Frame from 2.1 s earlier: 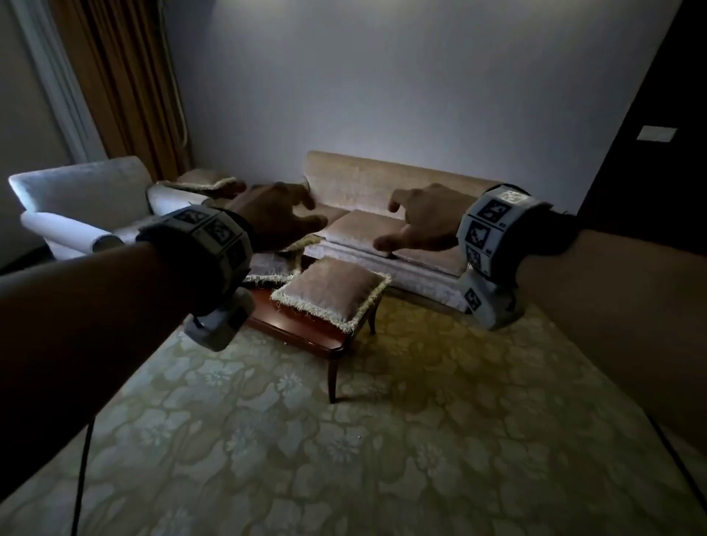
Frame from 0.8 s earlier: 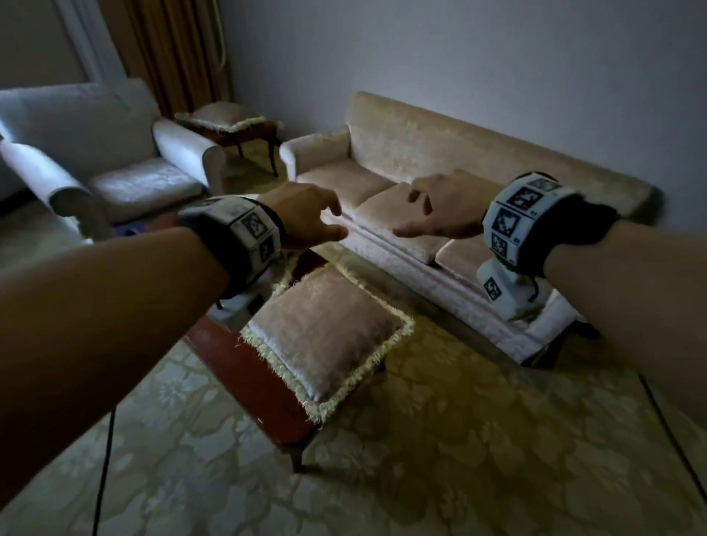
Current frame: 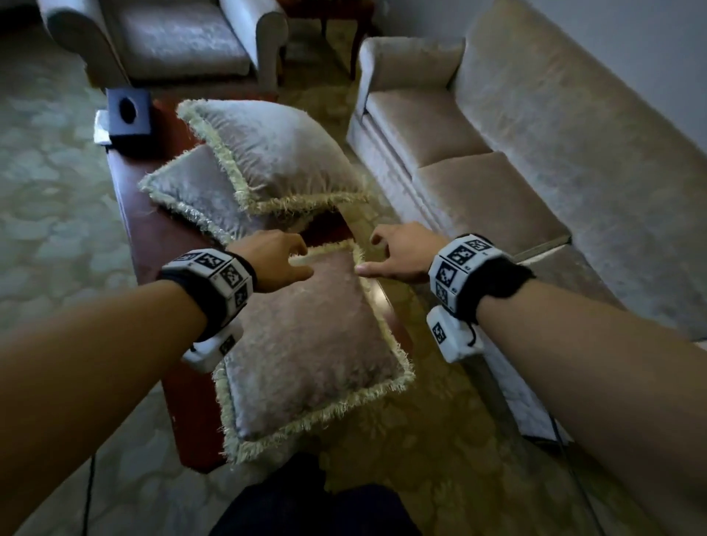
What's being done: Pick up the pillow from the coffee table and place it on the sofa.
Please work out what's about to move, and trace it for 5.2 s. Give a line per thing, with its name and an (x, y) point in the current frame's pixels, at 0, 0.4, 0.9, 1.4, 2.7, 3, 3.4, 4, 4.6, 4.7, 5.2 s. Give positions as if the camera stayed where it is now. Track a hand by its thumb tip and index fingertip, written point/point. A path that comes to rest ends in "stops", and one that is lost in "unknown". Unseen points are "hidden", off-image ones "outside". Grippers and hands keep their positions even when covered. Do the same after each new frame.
beige fringed velvet pillow: (309, 345) (309, 345) (309, 345) (298, 322) (689, 248) outside outside outside outside outside outside
left hand: (316, 266)/(305, 251) (284, 276)/(267, 269) (268, 321)/(248, 312) (264, 330)/(231, 313) (663, 226)/(655, 163) outside outside (684, 254)/(691, 217) (659, 267)/(665, 231) (660, 261)/(665, 232) (654, 208)/(647, 198)
right hand: (355, 268)/(375, 243) (311, 265)/(324, 248) (333, 302)/(342, 279) (336, 308)/(347, 280) outside outside outside outside (699, 304)/outside (699, 306)/outside (700, 236)/(706, 238)

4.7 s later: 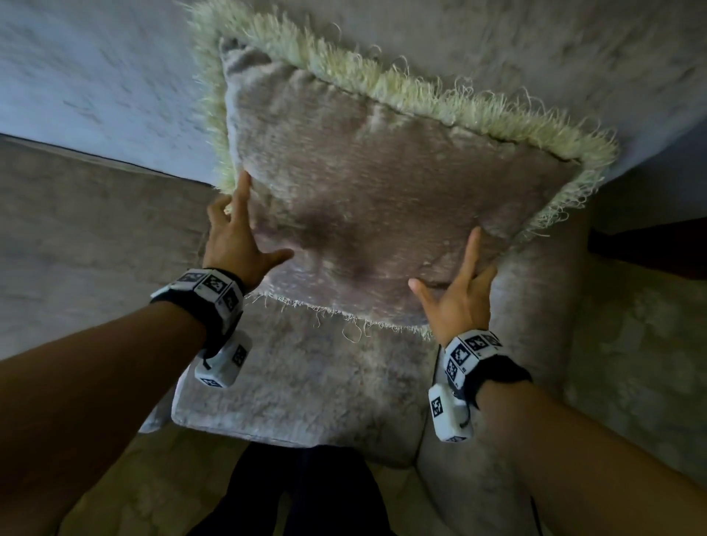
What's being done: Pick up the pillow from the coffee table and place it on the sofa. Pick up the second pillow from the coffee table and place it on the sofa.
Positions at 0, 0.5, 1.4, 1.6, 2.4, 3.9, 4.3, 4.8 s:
beige fringed velvet pillow: (376, 199) (358, 200) stops
left hand: (292, 252)/(245, 175) (16, 384)/(2, 312) unknown
right hand: (410, 284)/(476, 227) (211, 307)/(247, 262) unknown

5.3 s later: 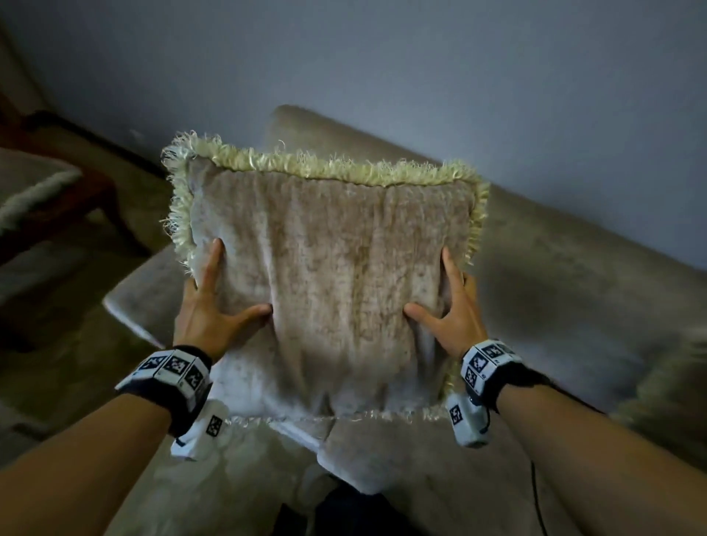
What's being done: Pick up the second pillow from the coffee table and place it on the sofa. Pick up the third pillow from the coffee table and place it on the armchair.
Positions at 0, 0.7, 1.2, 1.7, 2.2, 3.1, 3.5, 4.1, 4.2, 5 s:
beige fringed velvet pillow: (329, 290) (494, 324) (501, 315) (499, 321) stops
left hand: (270, 304)/(216, 237) (464, 308)/(443, 253) (482, 308)/(462, 263) (476, 303)/(468, 269) (441, 296)/(433, 278) outside outside unknown
right hand: (403, 302)/(448, 245) (561, 352)/(613, 329) (556, 345)/(601, 334) (548, 334)/(576, 328) (471, 320)/(470, 306) outside outside outside unknown

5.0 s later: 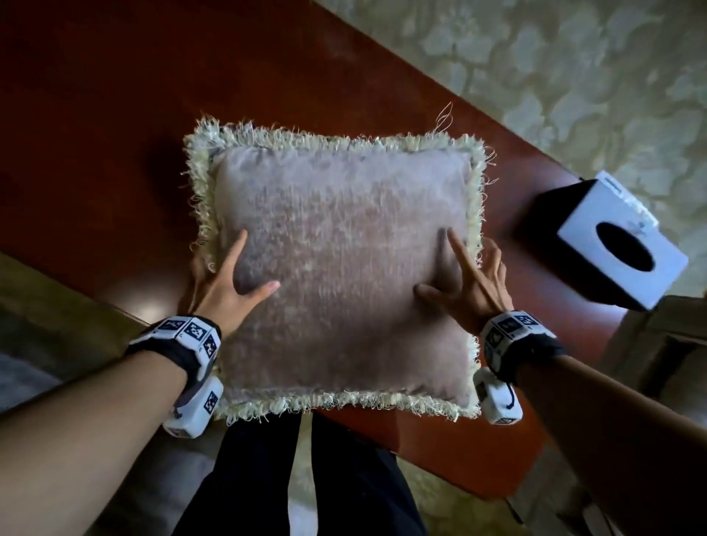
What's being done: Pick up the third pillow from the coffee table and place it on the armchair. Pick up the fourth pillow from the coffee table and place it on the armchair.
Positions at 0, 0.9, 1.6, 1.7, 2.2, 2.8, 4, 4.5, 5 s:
beige fringed velvet pillow: (342, 274) (370, 343) outside outside outside outside outside outside hidden
left hand: (279, 280)/(244, 228) (291, 336)/(295, 198) unknown
right hand: (419, 288)/(451, 229) (495, 497)/(602, 415) unknown

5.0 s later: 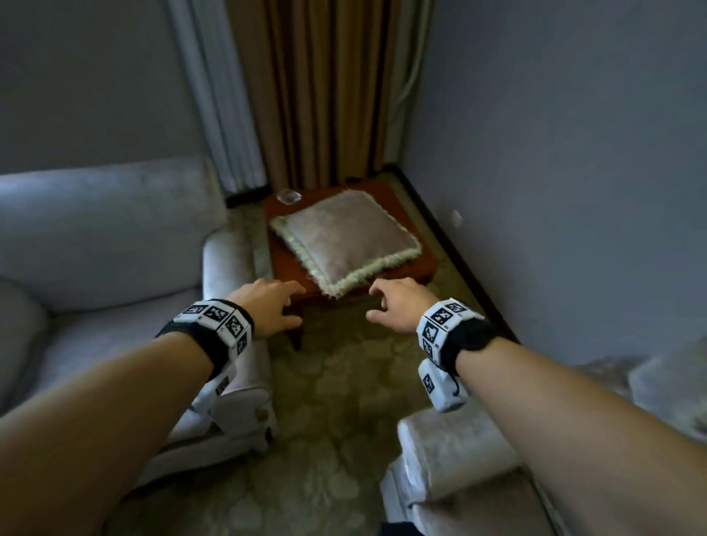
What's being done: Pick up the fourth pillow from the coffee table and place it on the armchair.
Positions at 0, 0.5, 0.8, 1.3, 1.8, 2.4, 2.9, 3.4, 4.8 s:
beige fringed velvet pillow: (347, 239) (347, 239) (347, 239) (347, 239) (347, 239) (348, 237) (333, 220) (262, 222) (66, 271)
left hand: (306, 317)/(309, 287) (274, 255)/(275, 237) (305, 224)/(308, 210) (326, 198)/(327, 192) (324, 206)/(316, 205) (333, 227)/(304, 224) (319, 206)/(285, 207) (259, 217)/(193, 222) (8, 283)/outside
right hand: (366, 314)/(372, 294) (315, 249)/(319, 238) (357, 221)/(360, 215) (365, 187)/(366, 186) (366, 195)/(367, 192) (370, 213)/(366, 199) (352, 194)/(344, 178) (294, 179)/(271, 155) (98, 222)/(92, 181)

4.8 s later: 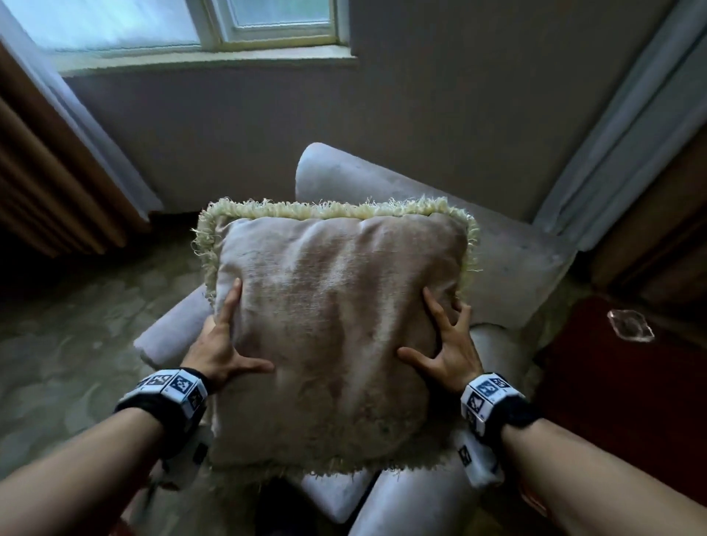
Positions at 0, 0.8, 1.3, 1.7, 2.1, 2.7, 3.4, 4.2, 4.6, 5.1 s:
beige fringed velvet pillow: (335, 337) (352, 308) (370, 296) (369, 303) (369, 303) (369, 303) (369, 303) (369, 303) (369, 298) (374, 296)
left hand: (277, 370)/(238, 277) (293, 310)/(294, 253) (321, 301)/(319, 253) (323, 296)/(322, 261) (325, 290)/(335, 273) (255, 370)/(279, 338) (254, 382)/(277, 351) (318, 283)/(324, 264) (325, 294)/(329, 264) (327, 291)/(324, 263)
right hand: (397, 352)/(427, 287) (354, 332)/(399, 299) (369, 326)/(409, 299) (379, 327)/(407, 304) (360, 320)/(381, 309) (317, 398)/(347, 361) (323, 413)/(350, 372) (376, 325)/(408, 300) (371, 321)/(412, 297) (365, 309)/(408, 288)

